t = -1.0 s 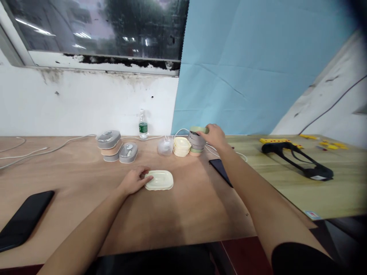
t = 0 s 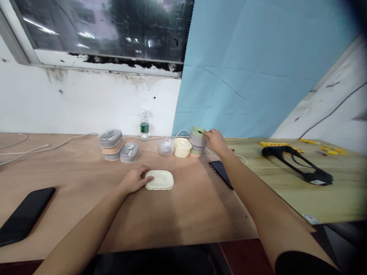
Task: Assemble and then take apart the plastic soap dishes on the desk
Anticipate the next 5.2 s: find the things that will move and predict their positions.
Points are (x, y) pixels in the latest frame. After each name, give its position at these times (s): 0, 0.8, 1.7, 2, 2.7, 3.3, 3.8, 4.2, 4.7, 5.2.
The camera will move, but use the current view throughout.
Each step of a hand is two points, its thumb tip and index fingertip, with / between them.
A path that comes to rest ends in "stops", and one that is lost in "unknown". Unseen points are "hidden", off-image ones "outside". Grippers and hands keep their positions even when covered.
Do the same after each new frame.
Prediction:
cream soap dish base: (159, 180) (151, 168) (185, 143) (185, 145) (183, 144) stops
clear soap dish lid: (130, 149) (130, 149) (130, 149) (130, 149) (130, 149) (130, 148) (137, 153) (149, 163) (154, 165) (157, 156)
gray soap dish tray: (130, 154) (130, 154) (130, 154) (130, 154) (130, 154) (131, 153) (138, 157) (150, 167) (155, 170) (156, 171)
left hand: (152, 177)/(151, 172) (145, 167)/(144, 161) (151, 173)/(151, 171) (151, 174)/(151, 171) (150, 174)/(150, 170) (137, 164)/(132, 152) (146, 172)/(145, 161) (153, 177)/(154, 166) (151, 174)/(150, 164) (147, 167)/(147, 158)
right hand: (205, 137)/(202, 133) (165, 177)/(162, 167) (190, 151)/(188, 155) (188, 151)/(187, 153) (180, 158)/(186, 146) (179, 159)/(185, 147) (177, 161)/(178, 152) (171, 165)/(172, 157) (162, 174)/(159, 163) (166, 171)/(169, 155)

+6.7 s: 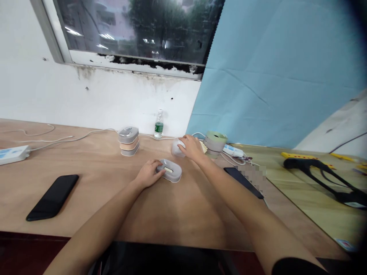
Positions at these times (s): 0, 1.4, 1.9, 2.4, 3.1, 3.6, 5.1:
gray soap dish tray: (170, 170) (170, 153) (169, 156) (219, 128) (216, 134) (215, 135) (219, 134)
cream soap dish base: (171, 180) (171, 180) (170, 178) (170, 175) (170, 175) (170, 175) (204, 149)
left hand: (164, 171)/(163, 165) (162, 166)/(160, 162) (172, 178)/(170, 171) (166, 174)/(165, 168) (166, 175)/(165, 169) (165, 174)/(165, 168) (165, 173)/(164, 165)
right hand: (179, 145)/(178, 140) (184, 168)/(190, 152) (178, 174)/(172, 171) (222, 131)/(225, 131) (218, 134)/(221, 133) (218, 134)/(220, 133) (204, 157)/(207, 157)

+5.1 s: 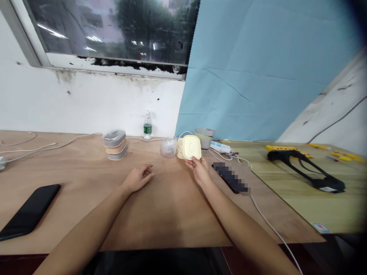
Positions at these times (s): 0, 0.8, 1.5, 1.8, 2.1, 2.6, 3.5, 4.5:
cream soap dish base: (192, 147) (188, 144) stops
clear soap dish lid: (114, 135) (114, 135) (114, 135) (114, 135) (114, 135) (117, 134) (150, 163) (171, 139)
gray soap dish tray: (115, 141) (115, 141) (115, 141) (115, 141) (115, 141) (118, 139) (151, 168) (153, 170)
left hand: (153, 174)/(153, 167) (153, 175)/(154, 169) (153, 176)/(154, 170) (153, 176)/(154, 169) (153, 176)/(154, 167) (129, 144)/(119, 135) (148, 174)/(144, 159) (152, 185)/(149, 163)
right hand: (192, 156)/(195, 155) (199, 149)/(192, 154) (186, 159)/(193, 147) (185, 160)/(191, 148) (185, 160)/(191, 148) (186, 159)/(192, 148) (172, 169)/(172, 157) (181, 145)/(179, 147)

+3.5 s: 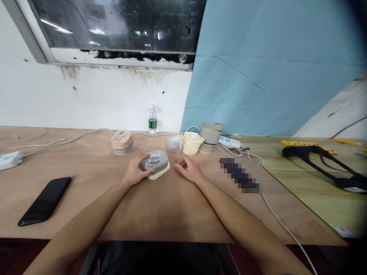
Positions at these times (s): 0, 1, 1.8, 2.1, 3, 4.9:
clear soap dish lid: (155, 159) (176, 134) (173, 138) stops
gray soap dish tray: (156, 163) (157, 166) (153, 164) (153, 164) (156, 156) (212, 152)
cream soap dish base: (159, 173) (161, 173) (158, 171) (157, 171) (153, 167) (151, 163)
left hand: (153, 170)/(149, 155) (157, 180)/(154, 158) (154, 177)/(153, 159) (153, 177)/(152, 159) (151, 173)/(146, 150) (150, 169)/(148, 156)
right hand: (178, 164)/(178, 153) (187, 140)/(184, 142) (172, 135)/(174, 134) (165, 144)/(164, 138) (167, 165)/(168, 160) (230, 151)/(229, 146)

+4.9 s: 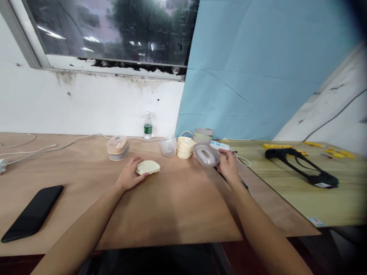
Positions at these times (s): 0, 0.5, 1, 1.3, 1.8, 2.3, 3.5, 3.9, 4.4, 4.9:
gray soap dish tray: (206, 155) (200, 169) stops
cream soap dish base: (148, 167) (149, 165) (157, 176) (175, 149) (186, 140) stops
clear soap dish lid: (118, 141) (118, 141) (118, 141) (118, 141) (118, 141) (118, 141) (151, 163) (155, 168) (168, 166) (158, 168)
peach soap dish tray: (118, 145) (118, 145) (118, 145) (118, 145) (118, 145) (118, 145) (151, 167) (155, 172) (149, 166) (138, 161)
left hand: (147, 174)/(144, 161) (143, 167)/(143, 167) (148, 160)/(151, 167) (140, 159)/(145, 162) (151, 173)/(151, 170) (150, 173)/(151, 171) (147, 177)/(146, 160) (150, 182)/(148, 160) (148, 176)/(145, 161) (138, 164)/(133, 158)
right hand: (221, 155)/(220, 150) (217, 165)/(218, 162) (172, 183)/(165, 179) (186, 158)/(182, 155) (190, 145)/(189, 142) (189, 144)/(190, 140) (167, 175)/(169, 157) (169, 170)/(166, 164) (178, 159)/(175, 170) (170, 169)/(171, 174)

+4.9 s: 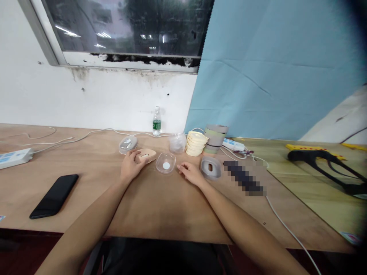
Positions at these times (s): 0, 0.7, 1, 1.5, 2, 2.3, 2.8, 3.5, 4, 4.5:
clear soap dish lid: (166, 163) (159, 157) (160, 155) (162, 148) stops
peach soap dish tray: (146, 156) (145, 151) (145, 151) (152, 157) (157, 165) (156, 163) (164, 157) (165, 157) (218, 148) hidden
cream soap dish base: hidden hidden hidden (153, 162) (157, 169) (157, 169) (160, 173) (159, 181) stops
left hand: (146, 159)/(141, 152) (144, 156)/(139, 151) (144, 156)/(139, 151) (147, 160)/(143, 153) (154, 171)/(151, 154) (155, 172)/(148, 150) (156, 178)/(150, 150) (155, 171)/(155, 157) (156, 174)/(156, 162) (156, 189)/(160, 167)
right hand: (178, 165)/(179, 170) (161, 165)/(163, 159) (162, 163)/(164, 159) (163, 166)/(165, 152) (166, 168)/(164, 163) (164, 171)/(164, 162) (176, 157)/(173, 165) (173, 161)/(176, 165) (227, 157)/(230, 150) unknown

